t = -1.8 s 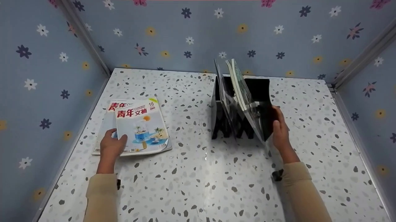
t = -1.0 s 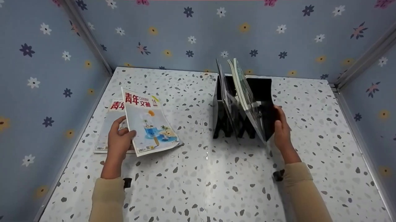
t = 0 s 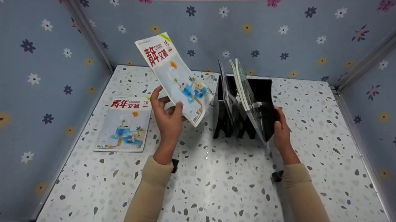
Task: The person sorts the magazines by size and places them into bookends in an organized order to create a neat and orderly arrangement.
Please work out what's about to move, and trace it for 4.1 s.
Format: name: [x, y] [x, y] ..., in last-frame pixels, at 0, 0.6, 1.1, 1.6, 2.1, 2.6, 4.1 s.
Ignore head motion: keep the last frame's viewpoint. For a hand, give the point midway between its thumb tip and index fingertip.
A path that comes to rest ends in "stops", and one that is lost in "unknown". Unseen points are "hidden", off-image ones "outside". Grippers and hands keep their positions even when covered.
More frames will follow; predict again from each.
white magazine with red title and beach illustration: [175, 79] [206, 76] [216, 78] [218, 83] [218, 87] stops
left hand: [166, 92] [198, 92] [210, 101] [210, 106] [212, 108] [214, 106] [211, 103]

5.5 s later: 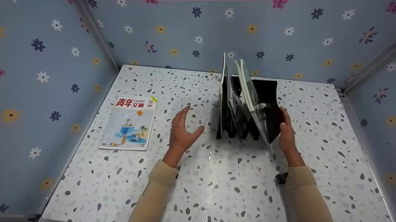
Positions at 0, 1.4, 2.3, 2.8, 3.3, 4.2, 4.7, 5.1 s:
white magazine with red title and beach illustration: [129, 122] [129, 122] [129, 122] [132, 124] [134, 126] [140, 124] [155, 108] [174, 89]
left hand: [192, 112] [114, 130] [116, 134] [105, 128] [106, 129] [116, 121] [140, 113] [161, 104]

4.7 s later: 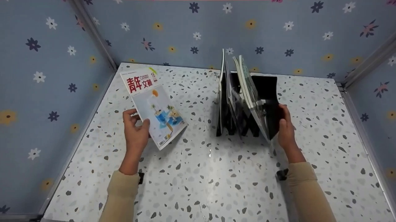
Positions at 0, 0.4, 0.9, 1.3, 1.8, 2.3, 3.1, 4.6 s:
white magazine with red title and beach illustration: [153, 107] [172, 87] [185, 68] [200, 63] [213, 66] [218, 74] [216, 82] [212, 89]
left hand: [138, 112] [160, 103] [181, 95] [195, 90] [209, 94] [214, 101] [212, 102] [211, 105]

